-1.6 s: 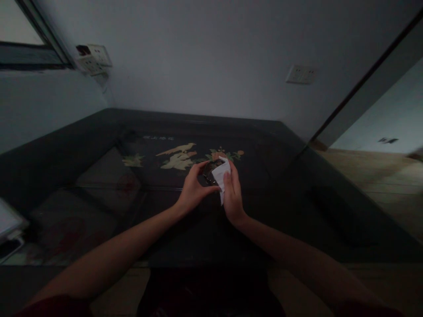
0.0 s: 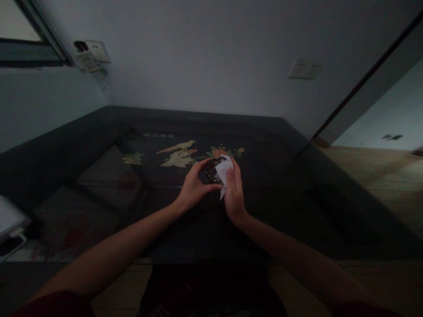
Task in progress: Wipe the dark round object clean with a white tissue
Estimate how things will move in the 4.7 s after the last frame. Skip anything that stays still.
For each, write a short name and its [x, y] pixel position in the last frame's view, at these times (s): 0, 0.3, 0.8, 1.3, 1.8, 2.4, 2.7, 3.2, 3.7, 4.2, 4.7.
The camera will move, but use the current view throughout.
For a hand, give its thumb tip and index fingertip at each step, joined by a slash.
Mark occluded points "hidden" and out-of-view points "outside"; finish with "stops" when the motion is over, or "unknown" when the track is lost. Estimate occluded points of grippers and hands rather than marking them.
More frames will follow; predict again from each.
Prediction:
dark round glass container: [211, 173] [214, 173] [220, 176] [216, 174] [212, 171] [222, 183] [223, 176] [222, 177] [213, 171] stops
white tissue: [224, 171] [226, 168] [228, 164] [228, 167] [224, 170] [228, 166] [229, 164] [233, 174] [226, 174] [227, 172] [224, 176]
left hand: [222, 187]/[213, 160] [224, 190]/[215, 161] [226, 194]/[219, 164] [225, 192]/[217, 162] [222, 186]/[213, 159] [221, 201]/[225, 169] [217, 187]/[214, 160] [225, 190]/[215, 166] [221, 182]/[210, 157] [224, 186]/[213, 158] [220, 184]/[210, 155]
right hand: [230, 169]/[228, 158] [232, 165]/[225, 158] [236, 162]/[227, 163] [235, 163]/[227, 161] [230, 170]/[228, 158] unknown

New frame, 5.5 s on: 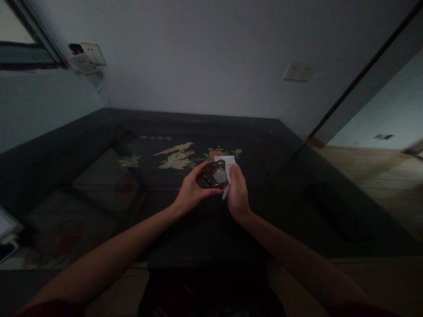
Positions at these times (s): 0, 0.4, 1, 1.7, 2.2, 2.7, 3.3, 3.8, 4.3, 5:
dark round glass container: [215, 174] [217, 179] [219, 183] [210, 175] [219, 183] [207, 174] [210, 175] [218, 179] [210, 176] [209, 174]
white tissue: [229, 166] [226, 167] [226, 166] [223, 171] [223, 169] [218, 171] [223, 169] [225, 162] [226, 170] [224, 170]
left hand: [221, 192]/[213, 162] [222, 194]/[216, 164] [225, 200]/[218, 169] [221, 186]/[209, 165] [222, 200]/[219, 173] [219, 187]/[207, 164] [221, 189]/[211, 164] [224, 197]/[217, 168] [220, 190]/[211, 165] [221, 188]/[210, 163]

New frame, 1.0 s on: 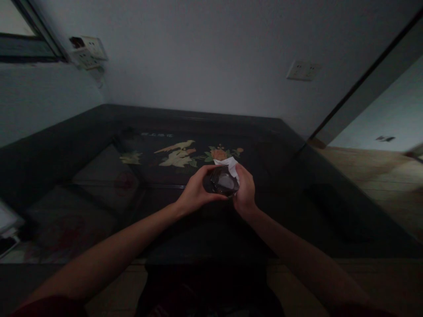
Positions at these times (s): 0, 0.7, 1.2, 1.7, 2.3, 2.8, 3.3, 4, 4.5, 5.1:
dark round glass container: [221, 181] [212, 173] [220, 181] [208, 173] [212, 173] [220, 177] [212, 174] [211, 172] [221, 179] [215, 176]
white tissue: [229, 165] [225, 169] [225, 168] [220, 169] [226, 167] [227, 160] [228, 168] [226, 169] [226, 162] [226, 165]
left hand: [226, 198]/[220, 168] [223, 185]/[211, 163] [224, 198]/[221, 171] [221, 185]/[209, 163] [223, 188]/[213, 162] [226, 195]/[219, 167] [222, 189]/[213, 163] [222, 187]/[212, 161] [227, 196]/[220, 169] [225, 191]/[214, 165]
right hand: [236, 164]/[229, 166] [228, 171]/[227, 159] [231, 163]/[224, 168] [229, 168]/[224, 159] [231, 170]/[225, 163] [235, 162]/[227, 163] [231, 170]/[226, 163] [232, 172]/[229, 161] [234, 160]/[228, 165] [231, 167]/[225, 163]

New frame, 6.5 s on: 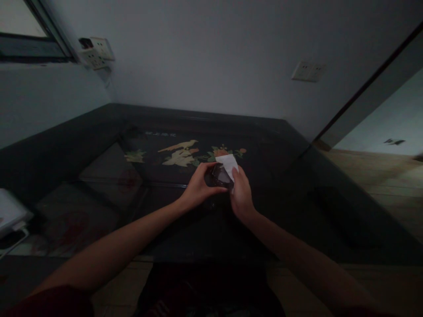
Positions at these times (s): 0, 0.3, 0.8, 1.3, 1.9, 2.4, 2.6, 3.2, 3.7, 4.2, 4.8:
dark round glass container: [219, 177] [214, 175] [223, 180] [216, 175] [212, 173] [223, 179] [223, 177] [219, 179] [218, 173] [208, 175] [205, 172]
white tissue: [228, 165] [227, 168] [226, 165] [228, 164] [224, 166] [221, 162] [222, 162] [227, 166] [238, 152] [215, 157] [201, 175]
left hand: [226, 191]/[218, 166] [224, 187]/[214, 165] [228, 196]/[222, 169] [225, 188]/[215, 166] [222, 183]/[210, 162] [228, 194]/[221, 169] [227, 193]/[220, 169] [223, 196]/[221, 164] [215, 170]/[222, 166] [199, 161]/[218, 169] [199, 168]/[211, 165]
right hand: [232, 168]/[227, 163] [229, 173]/[230, 163] [233, 165]/[229, 168] [229, 169]/[227, 160] [226, 172]/[229, 161] [230, 164]/[226, 166] [233, 160]/[228, 164] [232, 164]/[230, 162] [243, 156]/[237, 149] [220, 180]/[215, 158] [202, 198]/[194, 179]

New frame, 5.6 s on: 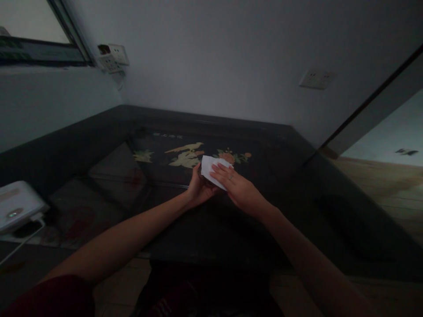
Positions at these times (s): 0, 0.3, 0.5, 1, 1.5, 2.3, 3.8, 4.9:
white tissue: [215, 170] [216, 174] [211, 177] [222, 164] [213, 173] [215, 168] [215, 171] [209, 180]
left hand: [202, 163]/[217, 167] [202, 163]/[218, 166] [203, 166]/[218, 168] [204, 165]/[220, 169] [207, 170]/[221, 168] [205, 168]/[218, 166] [208, 170]/[219, 169] [209, 174]/[219, 170]
right hand: [227, 187]/[209, 173] [232, 189]/[211, 179] [220, 195]/[205, 180] [223, 183]/[216, 163] [211, 192]/[204, 173] [215, 185]/[205, 169] [216, 188]/[207, 170] [212, 196]/[200, 182]

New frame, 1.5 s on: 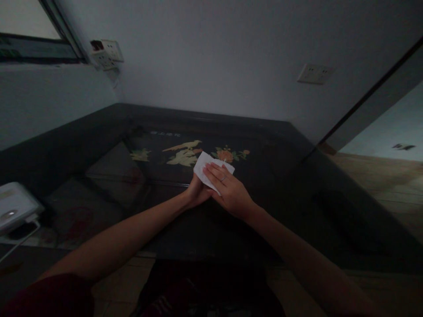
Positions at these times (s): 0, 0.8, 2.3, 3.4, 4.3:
white tissue: [211, 170] [212, 166] [213, 168] [206, 178] [209, 171]
right hand: [209, 190]/[202, 171] [213, 182]/[203, 166] [214, 185]/[204, 168] [210, 194]/[197, 180] [211, 189]/[202, 172]

